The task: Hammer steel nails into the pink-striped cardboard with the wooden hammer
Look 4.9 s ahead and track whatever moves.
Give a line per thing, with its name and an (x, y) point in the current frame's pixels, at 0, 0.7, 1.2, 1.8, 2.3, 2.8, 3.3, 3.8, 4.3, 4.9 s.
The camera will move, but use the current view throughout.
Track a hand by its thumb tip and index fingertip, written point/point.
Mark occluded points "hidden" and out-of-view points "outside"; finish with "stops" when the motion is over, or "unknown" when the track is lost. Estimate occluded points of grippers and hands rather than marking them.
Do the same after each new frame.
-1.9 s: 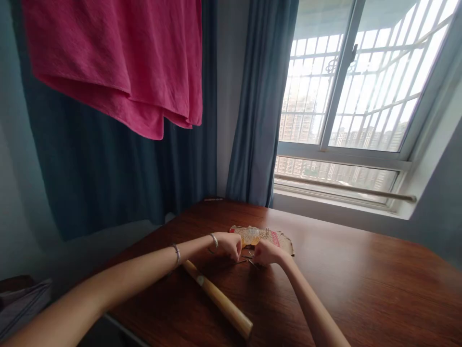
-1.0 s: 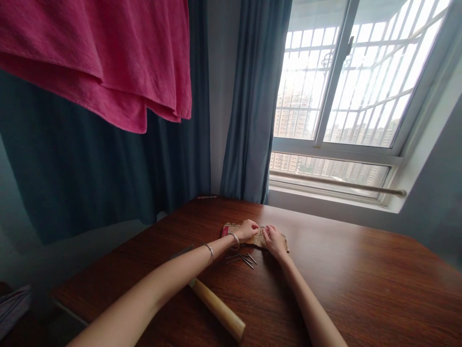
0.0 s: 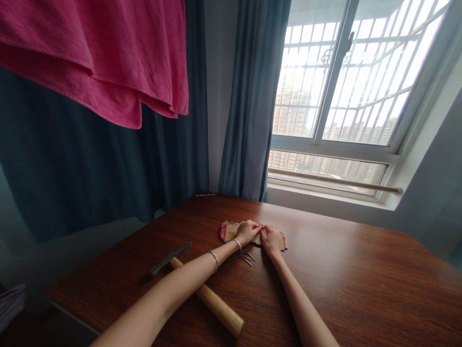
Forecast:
pink-striped cardboard: (254, 238) (254, 238) (254, 238) (257, 235) (260, 234) (265, 233) (265, 231) (259, 235) (258, 234) (274, 232)
left hand: (260, 229)/(259, 229) (247, 239)/(245, 240) (234, 257)/(231, 257) (248, 248)/(257, 222) (248, 243)/(259, 222) (254, 244)/(263, 222) (251, 241)/(261, 219) (262, 224)/(252, 227) (257, 230)/(252, 228) (275, 227)/(274, 227)
right hand: (264, 229)/(262, 231) (258, 242)/(259, 245) (246, 258)/(245, 259) (281, 230)/(283, 226) (285, 228)/(288, 224) (291, 230)/(293, 226) (286, 228)/(288, 226) (276, 238)/(281, 233) (277, 237)/(283, 231) (302, 233)/(304, 233)

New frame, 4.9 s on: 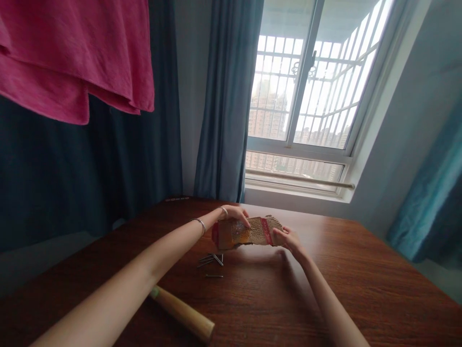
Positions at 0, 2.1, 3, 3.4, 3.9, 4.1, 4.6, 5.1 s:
pink-striped cardboard: (247, 232) (272, 258) (271, 256) (270, 256) (270, 263) stops
left hand: (249, 228)/(248, 227) (269, 250)/(268, 246) (265, 267)/(265, 245) (266, 266)/(266, 242) (231, 246)/(236, 245) (214, 266)/(218, 265) (210, 279)/(209, 281) (214, 278)/(213, 282)
right hand: (274, 230)/(276, 230) (295, 253)/(292, 249) (287, 253)/(292, 244) (287, 255)/(290, 250) (252, 282)/(245, 274) (208, 323)/(205, 311) (213, 324)/(210, 325) (225, 297)/(221, 298)

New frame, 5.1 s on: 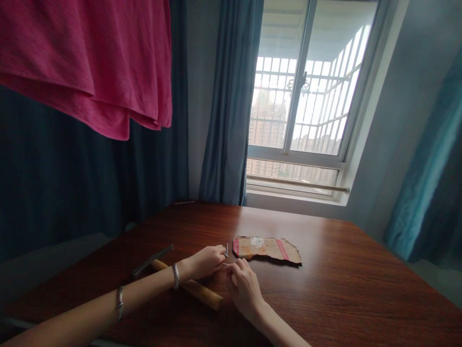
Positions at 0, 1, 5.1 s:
wooden-handled hammer: (182, 280) (182, 280) (236, 215)
steel nail: (225, 265) (256, 242) (259, 239)
left hand: (221, 262)/(221, 266) (240, 247)/(241, 250) (237, 220)/(241, 219)
right hand: (231, 274)/(228, 275) (258, 242)/(255, 243) (261, 238)/(259, 239)

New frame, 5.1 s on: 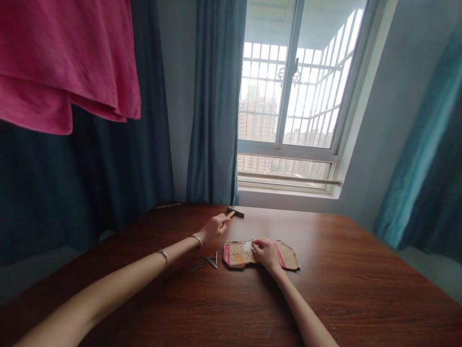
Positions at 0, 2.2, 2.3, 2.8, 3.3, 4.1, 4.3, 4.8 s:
wooden-handled hammer: (225, 221) (231, 221) (241, 220) (286, 228) (277, 243) (281, 249) stops
left hand: (227, 226)/(231, 224) (249, 242)/(250, 243) (249, 245)/(250, 246) (255, 241)/(254, 242) stops
right hand: (254, 244)/(252, 245) (229, 218)/(231, 220) (237, 228)/(241, 230) (288, 234)/(287, 245) (285, 251)/(279, 253) (293, 260)/(286, 251) stops

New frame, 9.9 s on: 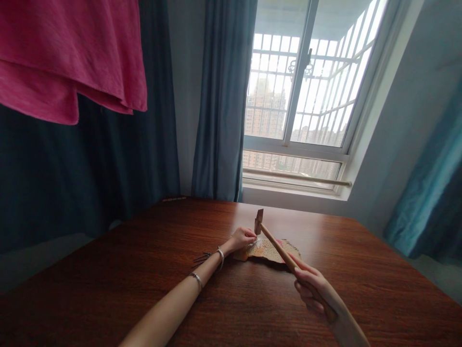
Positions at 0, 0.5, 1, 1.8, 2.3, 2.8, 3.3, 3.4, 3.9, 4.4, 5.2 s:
wooden-handled hammer: (282, 254) (282, 251) (274, 254) (268, 260) (269, 260) (268, 260) (268, 260) (268, 262) (294, 260) (333, 280) (323, 277)
left hand: (256, 240)/(256, 242) (255, 240)/(256, 242) (255, 239)/(256, 242) (255, 239)/(255, 243) (255, 239)/(256, 242) (255, 239)/(256, 242) (255, 239)/(256, 242) (255, 239)/(256, 243) (253, 241)/(256, 240) (246, 236)/(254, 235) (242, 233)/(250, 234)
right hand: (296, 268)/(288, 254) (295, 265)/(288, 253) (281, 278)/(277, 263) (276, 284)/(273, 267) (276, 283)/(273, 266) (276, 284)/(273, 266) (275, 284)/(274, 267) (276, 284)/(274, 267) (296, 289)/(301, 273) (339, 301)/(343, 291) (329, 293)/(331, 282)

